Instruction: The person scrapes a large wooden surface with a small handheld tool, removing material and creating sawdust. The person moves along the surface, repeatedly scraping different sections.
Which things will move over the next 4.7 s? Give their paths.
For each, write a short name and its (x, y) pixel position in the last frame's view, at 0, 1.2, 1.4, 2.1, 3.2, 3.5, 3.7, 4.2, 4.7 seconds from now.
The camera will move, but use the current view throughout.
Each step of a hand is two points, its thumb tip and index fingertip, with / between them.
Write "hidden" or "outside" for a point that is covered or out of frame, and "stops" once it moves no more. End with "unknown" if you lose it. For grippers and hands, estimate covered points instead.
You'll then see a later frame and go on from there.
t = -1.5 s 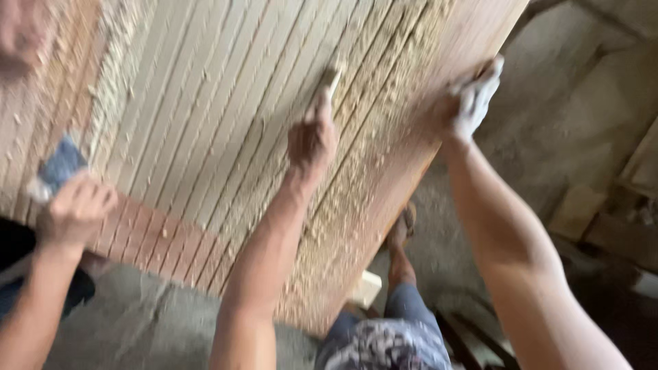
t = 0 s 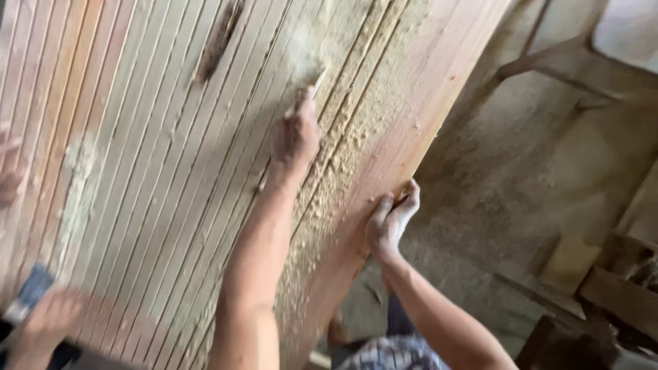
thin pale wooden scraping stick: (316, 84) (347, 28) (328, 64) outside outside outside outside outside outside
small reddish-brown sandpaper piece: (403, 193) outside outside outside outside outside outside outside hidden
left hand: (312, 102)/(313, 88) (340, 57)/(339, 39) (330, 67)/(330, 40) outside outside outside outside outside outside
right hand: (392, 198)/(414, 185) outside outside outside outside outside outside outside outside

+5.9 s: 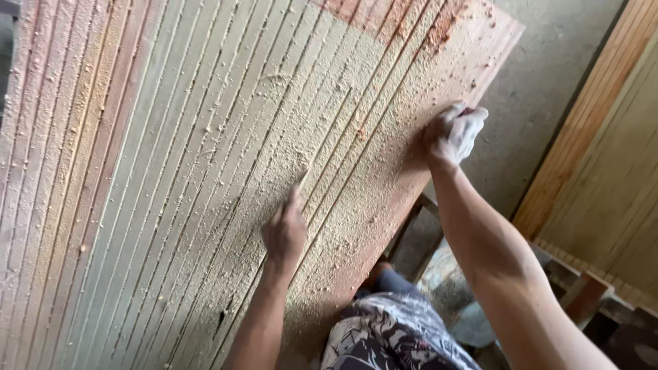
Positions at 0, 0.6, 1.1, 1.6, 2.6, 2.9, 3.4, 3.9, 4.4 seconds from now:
thin pale wooden scraping stick: (299, 183) (371, 38) (350, 85) (362, 120) (399, 230) (464, 200) (611, 43) outside outside
small reddish-brown sandpaper piece: (465, 111) (466, 105) (468, 111) (469, 108) (493, 250) (529, 227) hidden hidden hidden
left hand: (296, 199)/(293, 181) (360, 61)/(353, 38) (346, 98)/(346, 71) outside (426, 232)/(420, 221) (508, 202)/(511, 197) (622, 33)/(616, 22) outside (389, 173)/(398, 202)
right hand: (461, 98)/(466, 111) (462, 91)/(467, 101) (462, 95)/(470, 105) (463, 96)/(477, 98) (536, 204)/(499, 199) (555, 198)/(529, 183) (644, 38)/(635, 7) outside outside

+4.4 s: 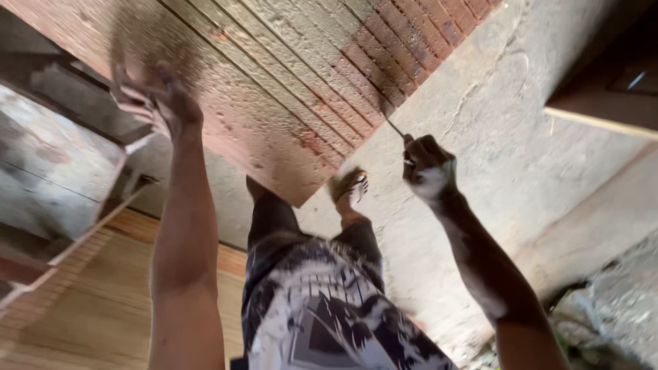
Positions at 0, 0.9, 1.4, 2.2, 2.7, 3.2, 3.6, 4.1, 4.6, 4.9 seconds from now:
thin pale wooden scraping stick: (397, 129) (400, 137) (405, 124) (395, 130) (365, 105) (333, 71) outside outside outside outside
small reddish-brown sandpaper piece: hidden hidden hidden hidden hidden (355, 103) outside (259, 22) outside outside
left hand: (157, 60)/(117, 67) (176, 72)/(132, 82) (188, 76)/(146, 85) (189, 78)/(146, 89) (177, 59)/(133, 77) (173, 59)/(135, 74) (172, 62)/(137, 72) (165, 56)/(125, 65) (115, 71)/(33, 55) outside
right hand: (408, 142)/(413, 152) (408, 143)/(404, 140) (423, 170)/(416, 167) (415, 160)/(408, 156) (383, 128)/(375, 111) (357, 83)/(345, 81) outside outside outside outside

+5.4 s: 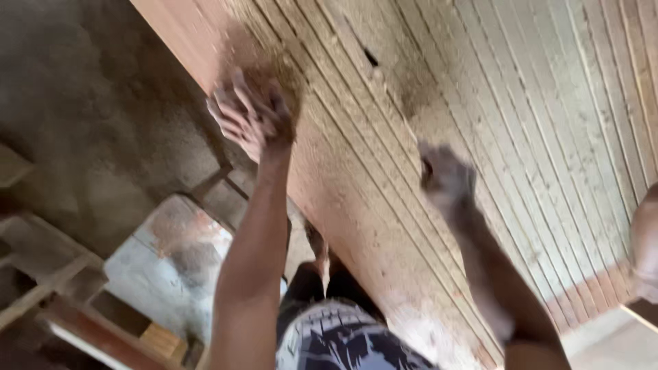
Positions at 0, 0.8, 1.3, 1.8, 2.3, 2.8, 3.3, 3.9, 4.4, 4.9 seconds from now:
thin pale wooden scraping stick: (416, 140) (375, 55) (369, 52) (344, 12) outside hidden hidden hidden outside outside
small reddish-brown sandpaper piece: (441, 189) (391, 85) (384, 88) (361, 52) hidden hidden hidden outside outside outside
left hand: (274, 89)/(232, 77) (273, 73)/(231, 61) (270, 76)/(232, 65) (271, 76)/(233, 63) outside outside outside outside outside outside
right hand: (437, 154)/(424, 144) (390, 59)/(377, 54) (381, 74)/(375, 73) (369, 43)/(354, 25) outside unknown

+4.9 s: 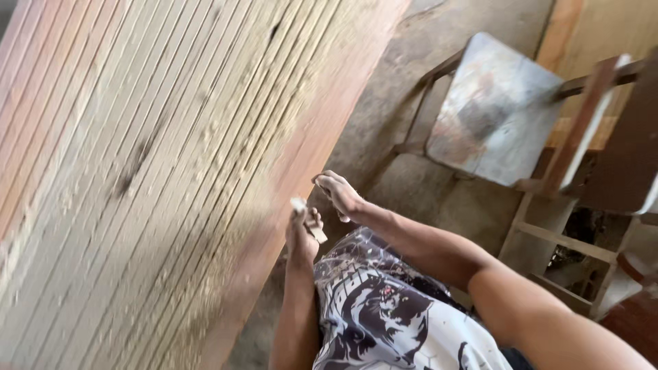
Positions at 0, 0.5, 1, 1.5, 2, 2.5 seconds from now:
thin pale wooden scraping stick: (307, 219) (353, 104) (380, 37) outside outside outside
small reddish-brown sandpaper piece: (321, 183) (374, 97) (388, 41) outside outside outside
left hand: (304, 209)/(306, 202) (344, 74)/(367, 90) (387, 21)/(397, 37) outside outside outside
right hand: (321, 183)/(315, 185) (371, 111)/(377, 85) (384, 44)/(389, 35) outside outside outside

